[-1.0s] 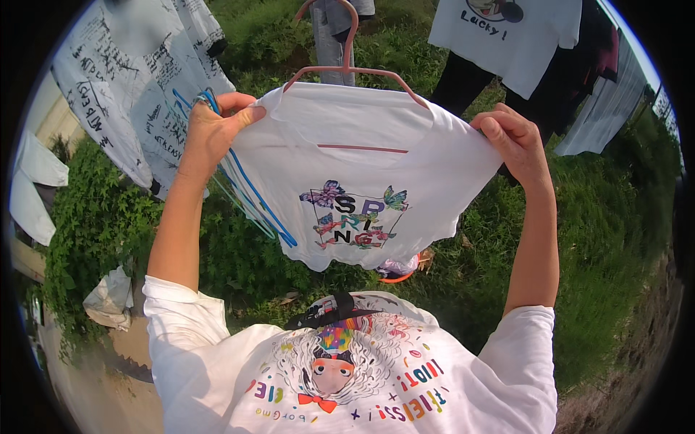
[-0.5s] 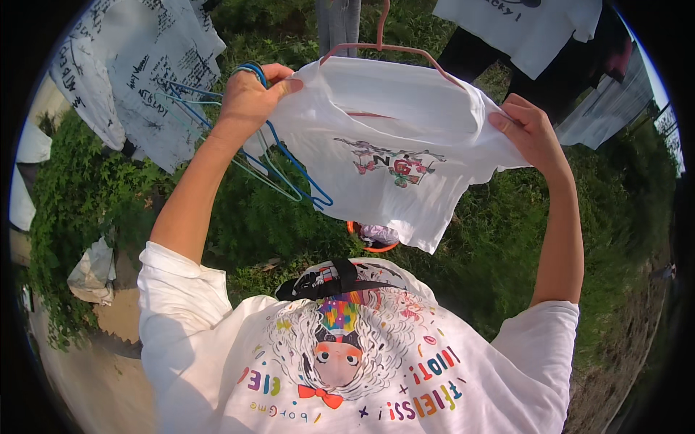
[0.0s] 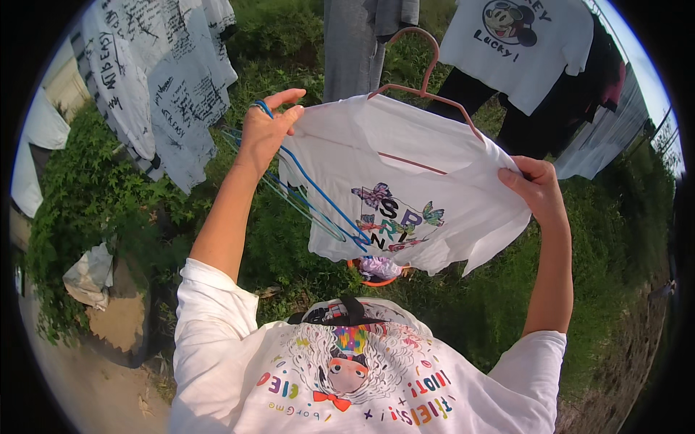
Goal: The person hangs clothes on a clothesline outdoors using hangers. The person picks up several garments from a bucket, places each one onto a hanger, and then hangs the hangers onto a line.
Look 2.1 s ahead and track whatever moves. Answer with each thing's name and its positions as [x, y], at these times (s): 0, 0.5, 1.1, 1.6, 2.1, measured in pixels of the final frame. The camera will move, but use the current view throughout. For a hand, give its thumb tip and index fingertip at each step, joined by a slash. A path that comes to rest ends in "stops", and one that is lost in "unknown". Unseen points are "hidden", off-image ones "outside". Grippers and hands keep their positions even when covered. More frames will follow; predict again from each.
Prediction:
white T-shirt with SPRING butterfly print: [396, 195] [370, 109] outside outside [231, 96]
pink hanger: [422, 93] outside hidden hidden hidden
bunch of blue and green hangers: [304, 193] [266, 263] [201, 297] [204, 303] [235, 252]
left hand: [299, 110]/[300, 98] [238, 207]/[241, 201] [163, 258]/[161, 251] [170, 274]/[169, 269] [197, 223]/[193, 209]
right hand: [500, 173]/[495, 165] outside unknown

